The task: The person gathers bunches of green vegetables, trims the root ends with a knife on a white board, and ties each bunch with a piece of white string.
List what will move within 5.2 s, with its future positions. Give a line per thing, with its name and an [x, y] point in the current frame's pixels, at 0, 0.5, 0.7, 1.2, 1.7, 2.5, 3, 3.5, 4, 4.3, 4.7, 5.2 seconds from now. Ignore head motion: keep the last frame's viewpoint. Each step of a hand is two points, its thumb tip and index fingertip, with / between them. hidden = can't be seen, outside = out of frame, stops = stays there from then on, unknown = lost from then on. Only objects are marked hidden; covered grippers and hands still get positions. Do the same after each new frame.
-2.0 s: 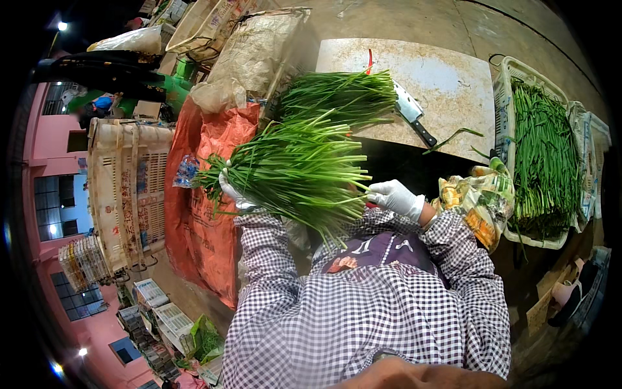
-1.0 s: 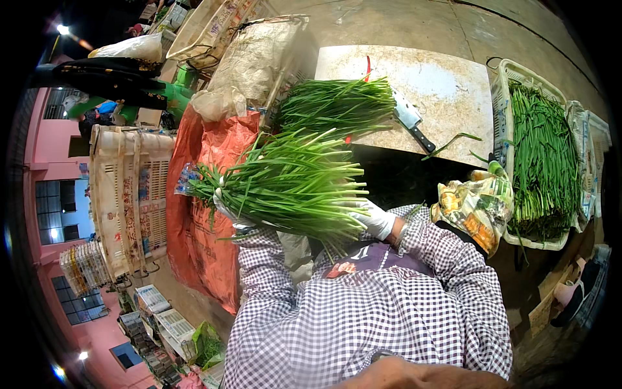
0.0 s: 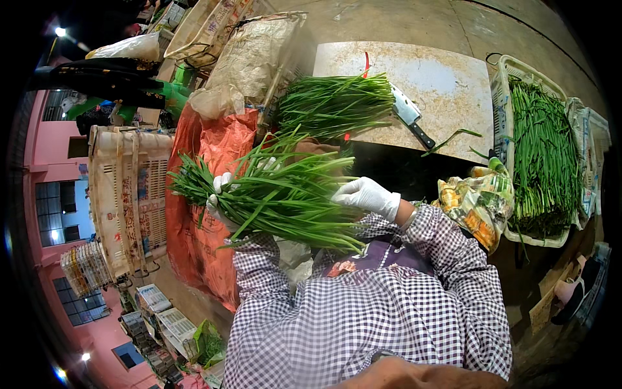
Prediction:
right hand: [337, 200]/[336, 203] [362, 208]/[362, 206] [403, 188]/[404, 185] [338, 203]/[342, 190] [372, 195]/[376, 193] [340, 197]/[343, 186] [392, 186]/[394, 185] [354, 171]/[350, 179] [337, 148]/[341, 142] [291, 142]/[288, 137] [361, 164]/[360, 158] [315, 138]/[309, 126]

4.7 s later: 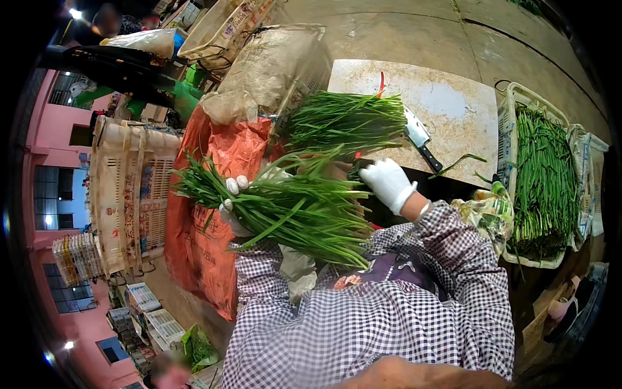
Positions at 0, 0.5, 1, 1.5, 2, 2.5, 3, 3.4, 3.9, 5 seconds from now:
large bunch of green chives: [276, 206] [279, 205] [278, 226] [279, 227] [279, 230] [278, 234] stops
left hand: [227, 202]/[236, 190] [226, 200]/[235, 194] [226, 230]/[233, 221] [224, 228]/[232, 222] [222, 231]/[229, 226] [221, 241]/[228, 233] [225, 252]/[230, 242] [224, 250]/[230, 240] [225, 256]/[231, 243] [231, 246]/[236, 237]
right hand: [372, 182]/[371, 177] [329, 153]/[324, 141] [360, 185]/[362, 184] [374, 186]/[375, 182] [344, 203]/[343, 195] [346, 213]/[341, 208] [373, 207]/[374, 207] [376, 191]/[377, 188] [338, 202]/[339, 196] [354, 193]/[348, 181]

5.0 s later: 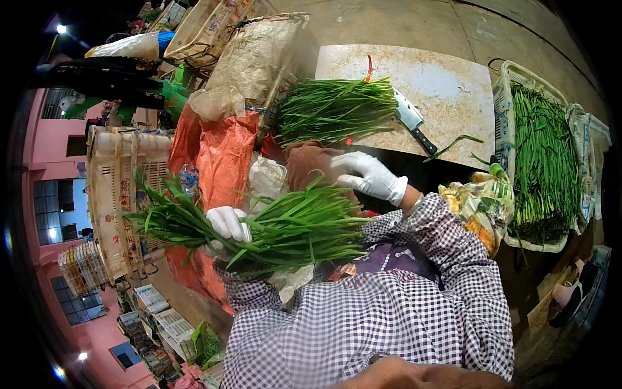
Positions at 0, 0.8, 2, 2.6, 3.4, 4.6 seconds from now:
large bunch of green chives: [268, 233] [357, 112] [441, 51] [473, 112] [500, 130] [428, 116]
left hand: [219, 245]/[224, 235] [377, 84]/[386, 84] [459, 62]/[450, 56] [511, 117]/[475, 82] [429, 189]/[451, 154] [431, 148]/[425, 145]
right hand: [343, 182]/[337, 169] [440, 82]/[423, 81] [416, 107]/[436, 75] [463, 112]/[462, 85] [499, 135]/[488, 108] [429, 145]/[416, 145]

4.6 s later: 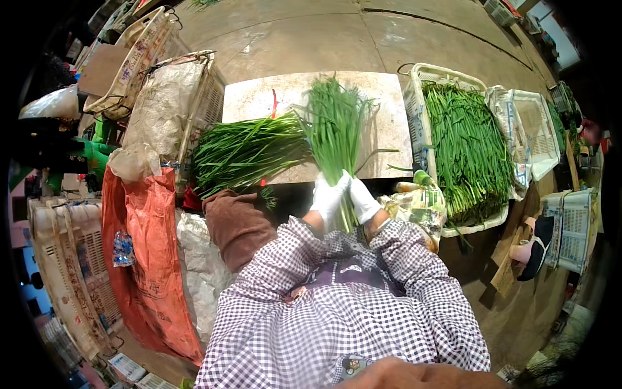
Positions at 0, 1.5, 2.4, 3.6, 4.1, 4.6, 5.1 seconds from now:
large bunch of green chives: [337, 141] [368, 101] [362, 122] [360, 119] [351, 119] [357, 115] [342, 97]
left hand: [345, 173]/[339, 170] [369, 133]/[373, 133] [360, 156]/[363, 157] [369, 152]/[371, 153] [366, 154]/[370, 154] [372, 149]/[376, 151] [350, 125]/[356, 124]
right hand: [343, 170]/[330, 172] [376, 129]/[369, 134] [391, 146]/[389, 146] [377, 156]/[374, 154] [382, 154]/[380, 152] [385, 157]/[385, 151] [380, 153]/[384, 150]

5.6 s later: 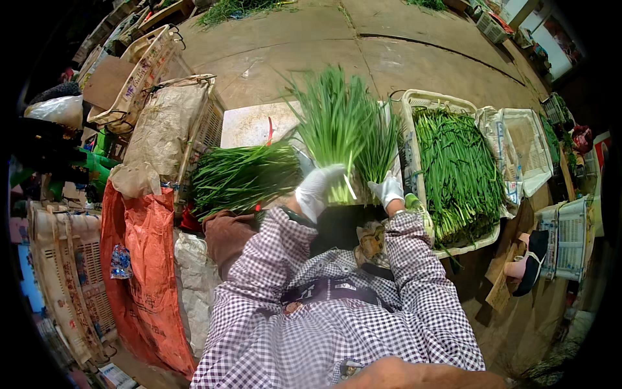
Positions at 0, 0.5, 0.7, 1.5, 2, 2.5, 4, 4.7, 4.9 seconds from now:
large bunch of green chives: [334, 131] [360, 154] [358, 153] [291, 124] [227, 174] [235, 176] stops
small bunch of green chives: [379, 146] [374, 143] [372, 142] [361, 138] stops
left hand: [343, 168]/[348, 167] [368, 199]/[373, 200] [374, 199]/[377, 203] [286, 130]/[292, 123] [195, 175]/[173, 164] [269, 178]/[270, 169] [273, 176]/[276, 166] [280, 180]/[270, 152] [279, 183]/[268, 142]
right hand: [371, 182]/[389, 172] [357, 211]/[366, 196] [359, 215]/[367, 199] [355, 179]/[355, 157] [278, 162]/[277, 161] [283, 156]/[287, 152] [337, 178]/[339, 178] [297, 163]/[298, 145] [289, 152]/[294, 135]

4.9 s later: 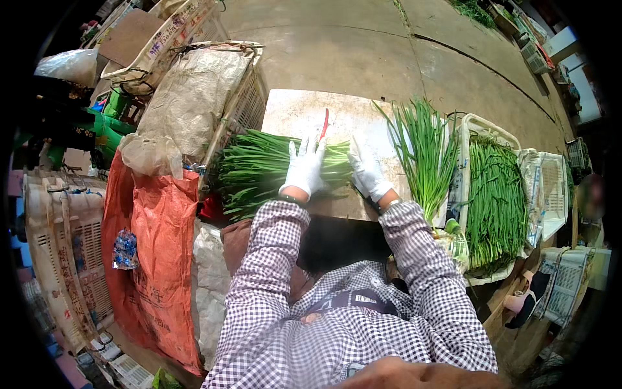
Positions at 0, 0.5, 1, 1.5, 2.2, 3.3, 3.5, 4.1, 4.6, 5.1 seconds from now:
large bunch of green chives: [284, 167] [279, 164] [272, 161] [272, 164] [275, 165] [276, 157] [271, 161] stops
red tie strip: [325, 124] [325, 124] [325, 124] [325, 124] [325, 124] [325, 124] [325, 124] [325, 124] [319, 140] [313, 159]
left hand: [325, 186]/[323, 138] [322, 182]/[322, 142] [314, 180]/[317, 141] [315, 172]/[315, 146] [313, 175]/[314, 146] [309, 185]/[315, 145] [309, 184]/[313, 148] [314, 178]/[313, 146] [312, 179]/[307, 139] [313, 177]/[316, 140]
right hand: [348, 157]/[354, 137] [327, 191]/[323, 153] [328, 159]/[328, 151] [325, 157]/[322, 150] [332, 169]/[337, 141] [335, 157]/[347, 135] [322, 178]/[320, 148] [317, 144]/[323, 135] [304, 132]/[305, 130] [315, 205]/[315, 198]

